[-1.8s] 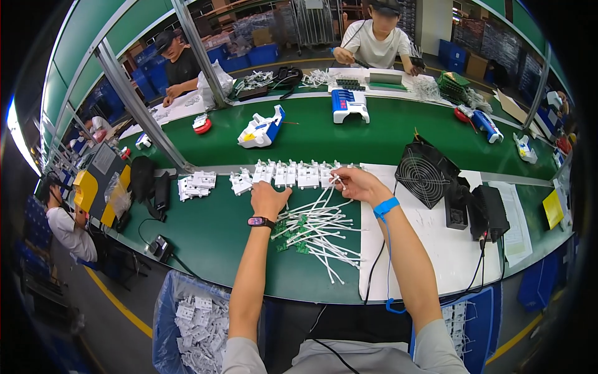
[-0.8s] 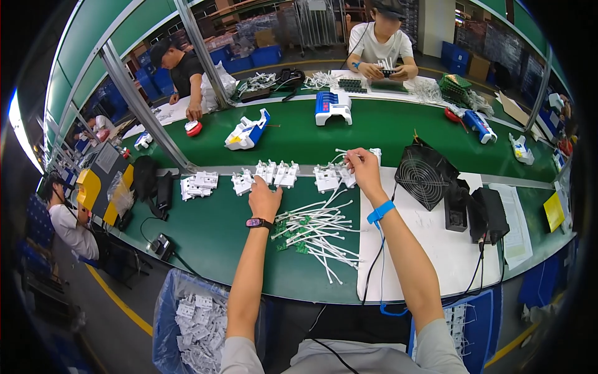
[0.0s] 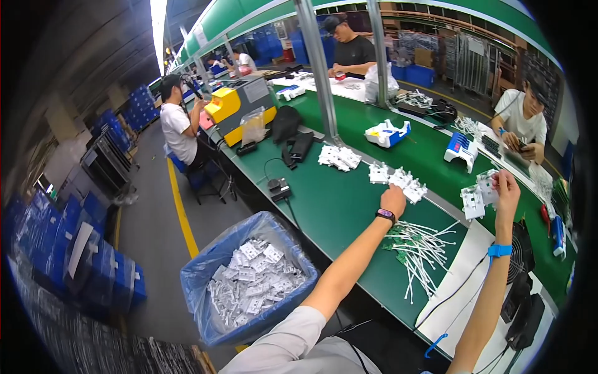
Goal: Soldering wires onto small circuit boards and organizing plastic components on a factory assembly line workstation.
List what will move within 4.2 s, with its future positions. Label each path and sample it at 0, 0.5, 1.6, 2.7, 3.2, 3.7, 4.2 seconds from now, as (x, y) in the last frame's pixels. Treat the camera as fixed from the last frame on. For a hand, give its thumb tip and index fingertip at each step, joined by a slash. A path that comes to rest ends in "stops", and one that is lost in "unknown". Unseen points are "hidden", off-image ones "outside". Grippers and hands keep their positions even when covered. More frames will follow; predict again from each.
bunch of white wired plastic assemblies: (480, 194) (481, 199) (476, 184) (425, 149) stops
row of white wired plastic assemblies: (399, 180) (399, 180) (405, 175) (409, 153) (422, 154) (383, 136) (383, 136)
left hand: (400, 194)/(397, 193) (403, 190)/(400, 192) (407, 190)/(393, 170) (410, 157)/(389, 147) (417, 165)/(403, 145) (358, 164)/(335, 146) (352, 176)/(336, 157)
right hand: (502, 171)/(496, 173) (500, 167)/(496, 170) (474, 206)/(490, 191) (479, 313)/(489, 299) (479, 311)/(479, 307) (480, 306)/(478, 305) (480, 305)/(477, 305)

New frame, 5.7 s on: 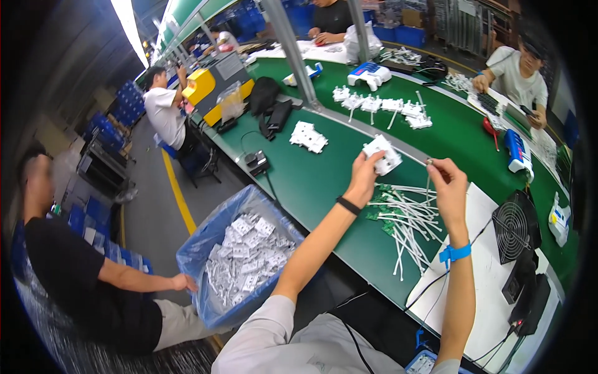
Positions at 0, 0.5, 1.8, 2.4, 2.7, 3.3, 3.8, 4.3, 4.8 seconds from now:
white plastic housing: (382, 154) (402, 151) (421, 175) (424, 202) (437, 217) (477, 234) (472, 285) (477, 278) (466, 270)
small green circuit board with white wire: (429, 175) (430, 171) (436, 182) (442, 214) (456, 211) (483, 228) (479, 285) (482, 281) (469, 275)
black soldering iron: (525, 286) (525, 286) (525, 286) (525, 286) (525, 286) (525, 286) (530, 281) (521, 307) (499, 301)
left hand: (382, 150)/(381, 144) (400, 150)/(392, 146) (421, 171)/(417, 160) (432, 206)/(433, 190) (444, 213)/(442, 207) (482, 230)/(478, 226) (477, 289)/(483, 269) (474, 286)/(485, 265) (452, 278)/(469, 269)
right hand: (430, 166)/(429, 164) (437, 165)/(432, 162) (438, 179)/(437, 180) (445, 205)/(444, 199) (456, 211)/(460, 203) (470, 262)/(476, 250) (527, 274)/(530, 273) (523, 306)/(524, 305) (505, 301)/(503, 302)

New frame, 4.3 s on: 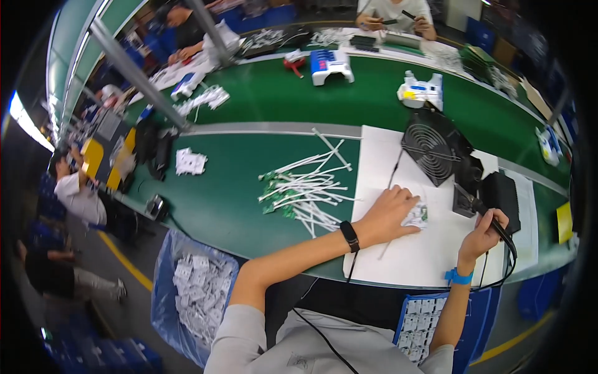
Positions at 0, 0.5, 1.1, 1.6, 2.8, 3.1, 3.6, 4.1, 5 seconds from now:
white plastic housing: (413, 215) (390, 217) (390, 217) (391, 217) (388, 215) (387, 215) (388, 215) (390, 213) (394, 217)
small green circuit board with white wire: (422, 214) (399, 219) (399, 220) (399, 221) (396, 221) (395, 221) (395, 221) (397, 217) (401, 210)
black soldering iron: (488, 215) (454, 226) (446, 232) (444, 235) (446, 240) (445, 241) (445, 241) (450, 237) (437, 235)
left hand: (414, 223)/(415, 197) (382, 229)/(395, 211) (380, 228)/(395, 221) (383, 229)/(401, 212) (379, 227)/(399, 213) (379, 227)/(399, 213) (377, 227)/(399, 212) (383, 227)/(395, 208) (391, 240)/(394, 221)
right hand: (491, 212)/(490, 211) (461, 221)/(461, 222) (442, 228)/(447, 226) (438, 230)/(444, 228) (441, 235)/(446, 231) (438, 237)/(441, 233) (438, 237)/(442, 232) (446, 233)/(450, 229) (427, 232)/(435, 227)

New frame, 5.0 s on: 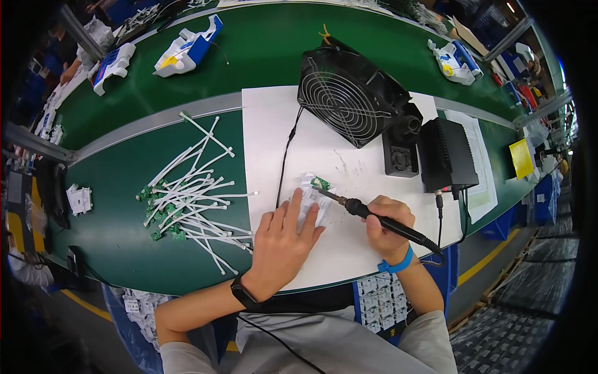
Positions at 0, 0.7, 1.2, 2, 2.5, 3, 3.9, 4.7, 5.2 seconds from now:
white plastic housing: (313, 198) (315, 198) (315, 198) (315, 199) (315, 200) (181, 82) (154, 72) stops
small green circuit board with white wire: (320, 184) (322, 184) (322, 184) (323, 185) (323, 183) (183, 94) (160, 81) stops
black soldering iron: (376, 217) (373, 218) (386, 217) (385, 218) (413, 209) (443, 141) (426, 128) (422, 135) (422, 135)
white plastic housing: (82, 200) (82, 200) (82, 200) (82, 200) (82, 200) (82, 200) (82, 200) (78, 205) (136, 213)
right hand: (360, 216)/(371, 207) (358, 217)/(370, 206) (382, 216)/(389, 208) (377, 215)/(386, 209) (426, 214)/(425, 208) (451, 138)/(446, 140) (425, 125)/(423, 124) (352, 167)/(357, 150) (206, 104)/(214, 96)

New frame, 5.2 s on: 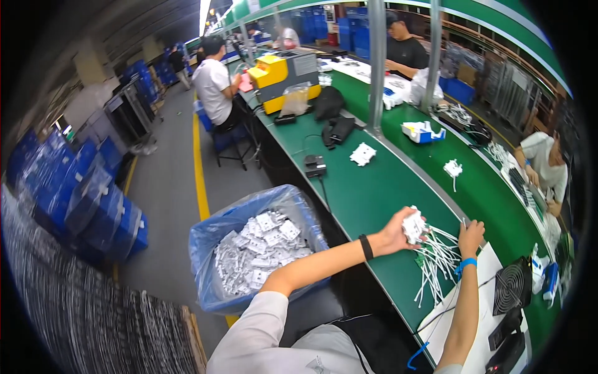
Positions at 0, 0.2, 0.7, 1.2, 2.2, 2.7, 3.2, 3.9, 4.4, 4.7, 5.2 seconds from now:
black soldering iron: (509, 334) (509, 334) (509, 334) (509, 334) (509, 334) (509, 334) (509, 334) (508, 333) (507, 346) (482, 358) (476, 348)
white plastic housing: (415, 226) (416, 233) (430, 222) (430, 228) (433, 257) (458, 261) (467, 289) (472, 315) (471, 314) (465, 311) (463, 312)
small green circuit board with white wire: (464, 223) (471, 215) (477, 222) (455, 239) (449, 262) (472, 264) (478, 288) (478, 317) (478, 315) (470, 316) (469, 316)
left hand: (413, 209)/(425, 218) (418, 225)/(426, 224) (429, 215)/(437, 207) (428, 230)/(430, 212) (432, 259)/(441, 245) (467, 260)/(470, 254) (476, 291)/(480, 274) (469, 325)/(485, 304) (466, 320)/(482, 306) (459, 318)/(472, 312) (457, 319)/(471, 313)
right hand: (465, 224)/(471, 226) (472, 218)/(474, 221) (478, 225)/(474, 232) (456, 244)/(458, 250) (449, 262)/(448, 259) (476, 275)/(473, 273) (484, 316)/(492, 314) (513, 326)/(513, 328) (514, 340)/(513, 344) (493, 346)/(491, 350) (484, 335)/(483, 341)

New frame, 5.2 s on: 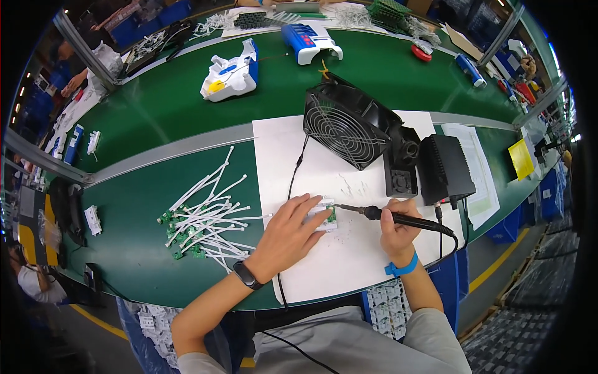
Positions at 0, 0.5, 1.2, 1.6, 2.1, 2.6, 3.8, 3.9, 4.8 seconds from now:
black soldering iron: (390, 217) (390, 217) (395, 216) (389, 227) (388, 230) (390, 228) (398, 205) (395, 202) (380, 225)
small green circuit board with white wire: (331, 213) (331, 214) (330, 214) (327, 216) (328, 216) (327, 215) (334, 202) stops
left hand: (319, 232)/(327, 211) (319, 232)/(327, 212) (319, 233)/(326, 212) (315, 234)/(323, 213) (314, 233)/(325, 211) (313, 233)/(326, 211) (327, 234)/(329, 204) (324, 235)/(325, 208) (330, 241)/(326, 217)
right hand: (380, 210)/(388, 212) (379, 210)/(388, 212) (388, 207)/(395, 211) (378, 219)/(387, 220) (373, 223)/(383, 220) (375, 219)/(384, 219) (390, 200)/(397, 200) (386, 199)/(394, 199) (366, 217)/(379, 221)

